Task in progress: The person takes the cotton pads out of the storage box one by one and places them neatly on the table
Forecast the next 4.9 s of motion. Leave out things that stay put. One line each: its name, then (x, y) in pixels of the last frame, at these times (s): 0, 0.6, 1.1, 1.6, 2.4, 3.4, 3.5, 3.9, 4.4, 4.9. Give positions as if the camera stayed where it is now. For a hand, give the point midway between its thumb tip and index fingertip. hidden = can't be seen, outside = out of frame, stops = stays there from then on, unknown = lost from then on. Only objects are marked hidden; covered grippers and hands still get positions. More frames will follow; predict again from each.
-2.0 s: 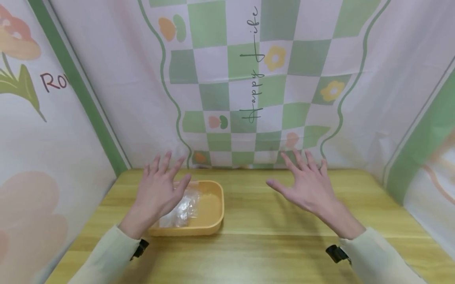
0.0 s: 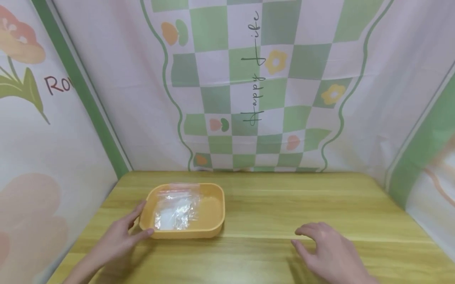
orange plastic storage box: (183, 211) (183, 210) (186, 211) (195, 210) (202, 209) stops
left hand: (159, 214) (155, 214) (158, 215) (167, 213) (174, 210) stops
right hand: (302, 239) (304, 247) (301, 250) (296, 245) (259, 216) (217, 201) (217, 203) (216, 200) (214, 201) (203, 199)

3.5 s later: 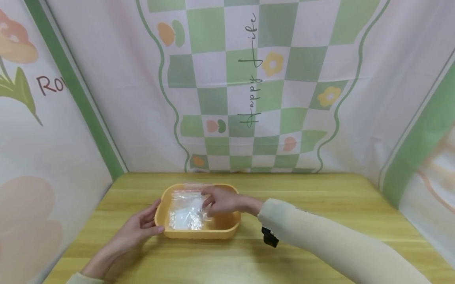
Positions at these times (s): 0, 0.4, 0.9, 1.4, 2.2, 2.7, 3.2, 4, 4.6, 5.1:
cotton pad in clear bag: (188, 210) (188, 210) (188, 210) (186, 210) (185, 209) (186, 208) (189, 206) (216, 190) (248, 186) (262, 199)
right hand: (214, 204) (213, 202) (211, 202) (200, 200) (196, 202) (199, 202) (204, 199) (230, 179) (264, 175) (277, 188)

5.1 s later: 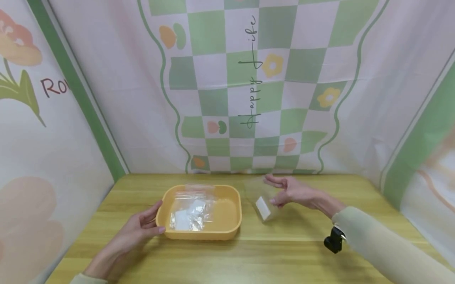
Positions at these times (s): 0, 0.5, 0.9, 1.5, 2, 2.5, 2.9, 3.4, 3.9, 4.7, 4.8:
right hand: (278, 189) (281, 196) (280, 200) (279, 201) (279, 200) (280, 201) (281, 200) (288, 202) (290, 215) (245, 194) (238, 193)

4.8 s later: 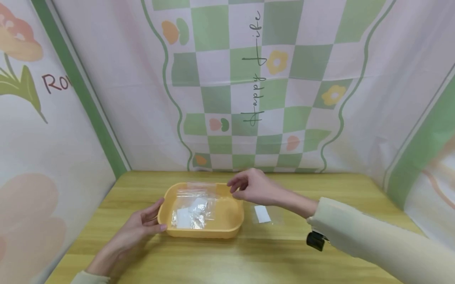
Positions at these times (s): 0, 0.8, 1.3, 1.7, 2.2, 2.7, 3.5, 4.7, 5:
cotton pad in clear bag: (191, 209) (191, 209) (191, 209) (191, 209) (191, 209) (188, 208) (189, 204) (222, 179) (247, 176)
right hand: (240, 192) (220, 200) (218, 202) (216, 203) (204, 199) (197, 202) (202, 200) (238, 171) (263, 167)

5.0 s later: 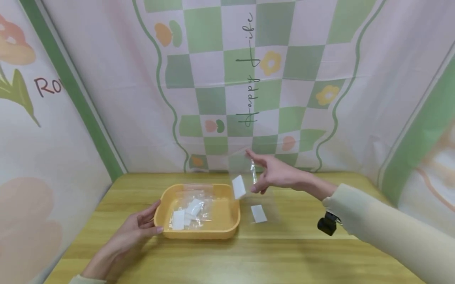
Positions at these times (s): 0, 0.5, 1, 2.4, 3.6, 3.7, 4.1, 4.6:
cotton pad in clear bag: (242, 177) (268, 188) (282, 199) (292, 205) (287, 206) stops
right hand: (258, 168) (286, 179) (299, 190) (308, 202) (306, 203) stops

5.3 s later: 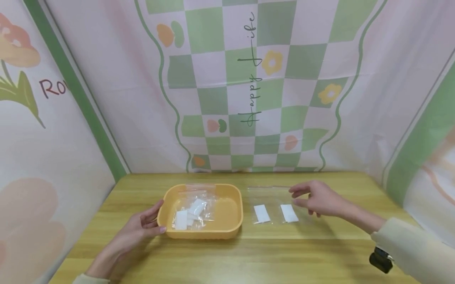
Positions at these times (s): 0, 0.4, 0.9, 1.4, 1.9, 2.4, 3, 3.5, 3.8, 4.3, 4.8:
cotton pad in clear bag: (190, 211) (190, 211) (190, 211) (190, 211) (190, 211) (190, 211) (184, 209) (185, 208) (187, 206) (194, 202) (207, 195)
right hand: (299, 197) (281, 194) (245, 189) (221, 196) (216, 199) (214, 202) (198, 199) (197, 201) (199, 200) (207, 194) (223, 184)

